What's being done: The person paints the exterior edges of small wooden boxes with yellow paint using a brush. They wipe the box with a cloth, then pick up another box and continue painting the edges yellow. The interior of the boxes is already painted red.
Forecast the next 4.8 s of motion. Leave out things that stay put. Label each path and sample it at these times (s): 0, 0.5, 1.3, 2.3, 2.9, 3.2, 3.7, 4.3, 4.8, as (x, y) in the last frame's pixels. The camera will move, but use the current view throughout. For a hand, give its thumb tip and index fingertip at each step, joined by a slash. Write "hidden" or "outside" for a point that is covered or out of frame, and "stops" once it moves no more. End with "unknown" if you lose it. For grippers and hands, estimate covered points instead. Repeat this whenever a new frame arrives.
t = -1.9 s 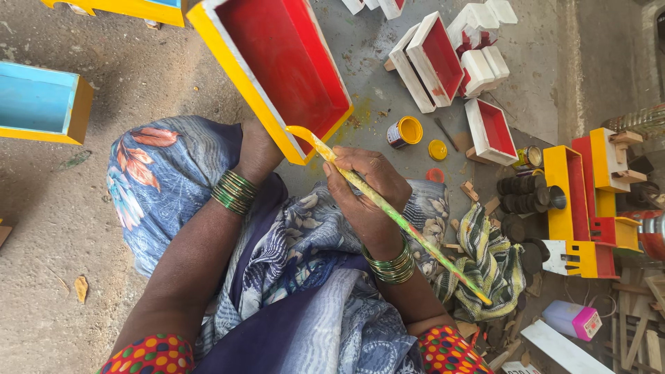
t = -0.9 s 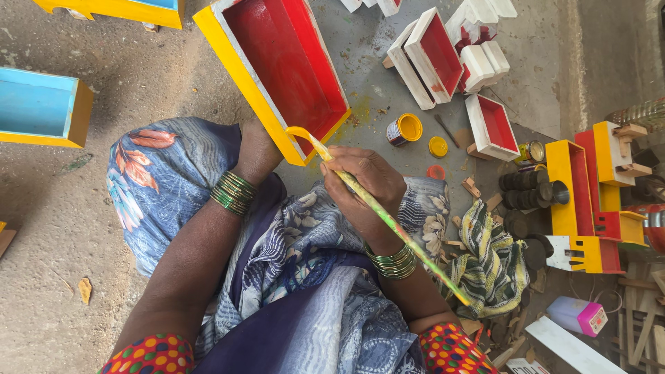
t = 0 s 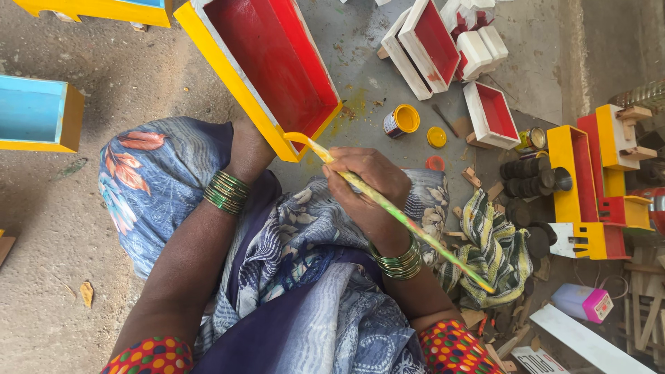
yellow wooden box with red interior: (262, 62) (261, 63) (266, 64) (273, 69) (274, 69) (276, 69) (274, 71) (277, 70) (282, 69)
long green and yellow paintbrush: (391, 208) (405, 215) (410, 210) (389, 198) (397, 194) (394, 197) (390, 186) (397, 182) (405, 190)
right hand: (326, 167)/(340, 162) (340, 180)/(349, 173) (345, 173)/(355, 167) (324, 158)/(336, 152) (326, 152)/(340, 146) (327, 166)/(335, 160) (324, 152)/(335, 143) (326, 139)/(338, 134) (332, 152)/(342, 145)

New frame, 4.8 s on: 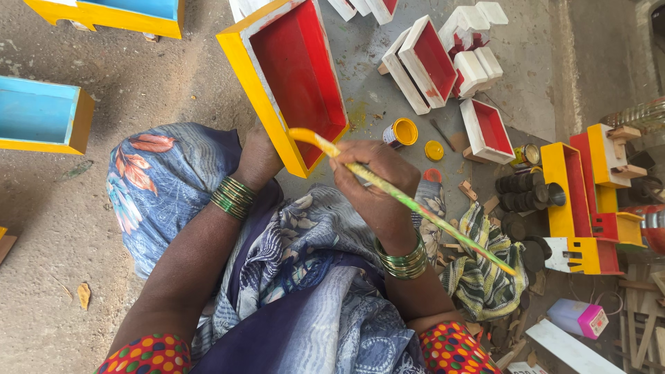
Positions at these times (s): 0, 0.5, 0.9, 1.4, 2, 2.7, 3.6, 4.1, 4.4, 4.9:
long green and yellow paintbrush: (403, 197) (391, 195) (397, 187) (402, 190) (392, 194) (383, 176) (399, 178) (379, 172) (400, 178) (384, 175)
left hand: (296, 148)/(292, 133) (296, 145)/(293, 129) (298, 145)/(295, 123) (298, 147)/(296, 132) (296, 146)/(295, 130) (302, 145)/(300, 127) stops
right hand: (333, 159)/(343, 152) (324, 161)/(333, 154) (329, 142)/(342, 139) (332, 150)/(343, 146) (325, 159)/(333, 153) (320, 141)/(331, 134) (331, 140)/(340, 135) (315, 137)/(327, 131) (332, 136)/(345, 131) (321, 137)/(331, 133)

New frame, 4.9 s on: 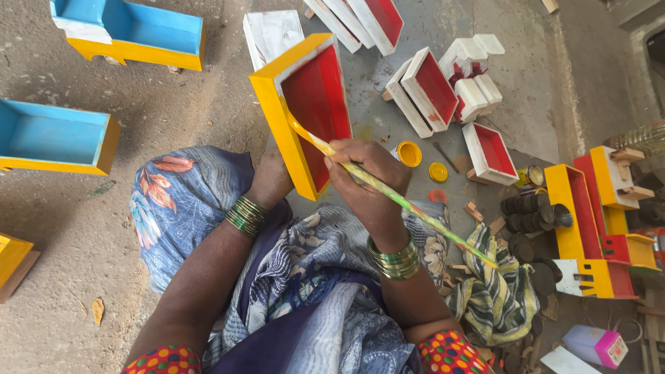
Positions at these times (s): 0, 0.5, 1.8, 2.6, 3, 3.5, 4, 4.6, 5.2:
yellow wooden box with red interior: (303, 114) (302, 115) (294, 113) (291, 113) (295, 113) (288, 110) (280, 111) (279, 116) (259, 100)
long green and yellow paintbrush: (389, 193) (386, 176) (382, 177) (373, 183) (369, 203) (418, 220) (463, 207) (433, 200) (424, 196)
left hand: (310, 169)/(313, 150) (309, 170)/(312, 150) (301, 171)/(302, 150) (298, 171)/(299, 151) (301, 171)/(298, 150) (296, 171)/(296, 159) (297, 165)/(294, 149) (296, 163)/(288, 144) (260, 133)/(250, 112)
right hand: (329, 158)/(339, 154) (326, 132)/(340, 128) (320, 132)/(335, 127) (317, 136)/(330, 130) (314, 162)/(323, 157) (346, 196)/(354, 192) (451, 199)/(455, 194) (436, 192)/(428, 189) (422, 190)/(421, 187)

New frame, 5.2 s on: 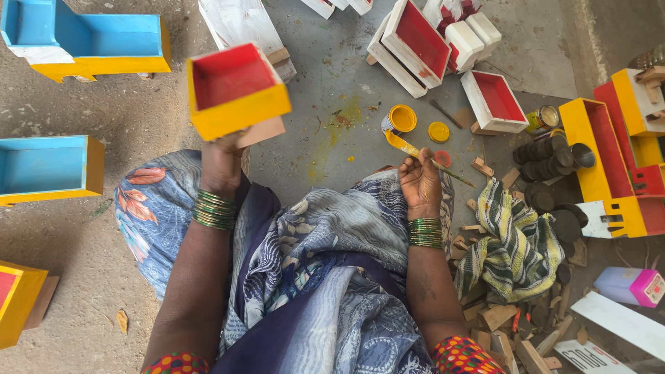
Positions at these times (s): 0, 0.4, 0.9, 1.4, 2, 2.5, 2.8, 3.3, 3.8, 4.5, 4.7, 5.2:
yellow wooden box with red interior: (237, 91) (266, 109) (278, 122) (260, 120) (227, 97) (264, 107) (264, 107) (257, 106) (256, 96) (264, 100) stops
long green and yellow paintbrush: (428, 160) (429, 164) (438, 159) (432, 161) (421, 161) (426, 160) (420, 161) (411, 160) (371, 190) (370, 185) (365, 185) (372, 185)
left hand: (244, 126)/(231, 106) (254, 141)/(250, 112) (260, 154)/(251, 115) (241, 146)/(244, 108) (175, 116)/(195, 89) (208, 119)/(226, 100) (208, 124)/(226, 101) (202, 114)/(220, 95) (205, 116)/(220, 98) (206, 112)/(227, 94) (205, 110)/(227, 91) (202, 108)/(225, 88)
right hand: (426, 154)/(424, 151) (424, 158)/(426, 153) (437, 160)/(443, 152) (432, 158)/(433, 153) (418, 157)/(422, 152) (425, 166)/(433, 156) (418, 165)/(425, 155) (397, 164)/(408, 151) (311, 183)/(327, 174) (312, 171)/(321, 163) (306, 175)/(318, 168) (312, 167)/(322, 160)

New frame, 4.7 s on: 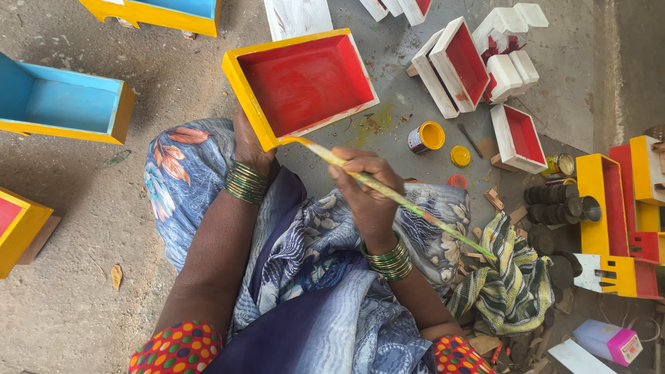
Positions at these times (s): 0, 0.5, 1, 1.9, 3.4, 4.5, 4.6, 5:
yellow wooden box with red interior: (300, 87) (299, 88) (297, 88) (254, 80) (292, 91) stops
long green and yellow paintbrush: (391, 192) (397, 193) (393, 198) (447, 140) (481, 169) (395, 194) (386, 196) (399, 187)
left hand: (241, 83)/(266, 69) (238, 80)/(264, 66) (236, 80)/(262, 67) (208, 80)/(237, 66) (234, 83)/(258, 69) (229, 82)/(258, 67) stops
right hand: (334, 170)/(348, 166) (341, 163)/(354, 158) (333, 165)/(346, 162) (432, 135)/(436, 133) (448, 148)/(463, 145) (347, 165)/(359, 161) (339, 170)/(352, 167) (352, 158)/(362, 155)

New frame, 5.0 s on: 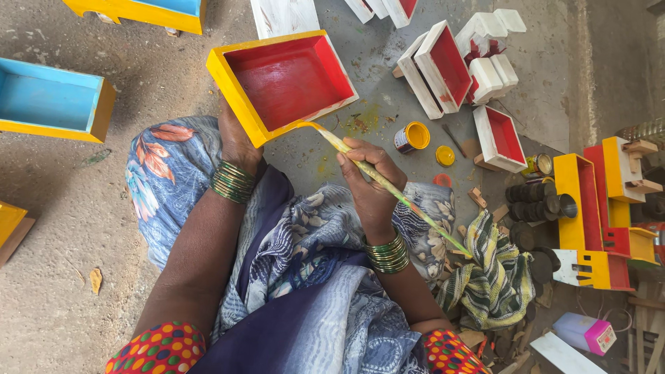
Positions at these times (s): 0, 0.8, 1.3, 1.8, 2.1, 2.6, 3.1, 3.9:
long green and yellow paintbrush: (387, 185) (394, 180) (397, 173) (377, 181) (398, 164) (378, 181) (365, 198) (405, 153)
right hand: (340, 157)/(350, 154) (348, 152)/(357, 148) (353, 144)/(362, 139) (334, 156)/(343, 153) (360, 136)/(368, 132) (353, 144)/(359, 139) (324, 167)/(333, 164) (377, 127)/(384, 124)

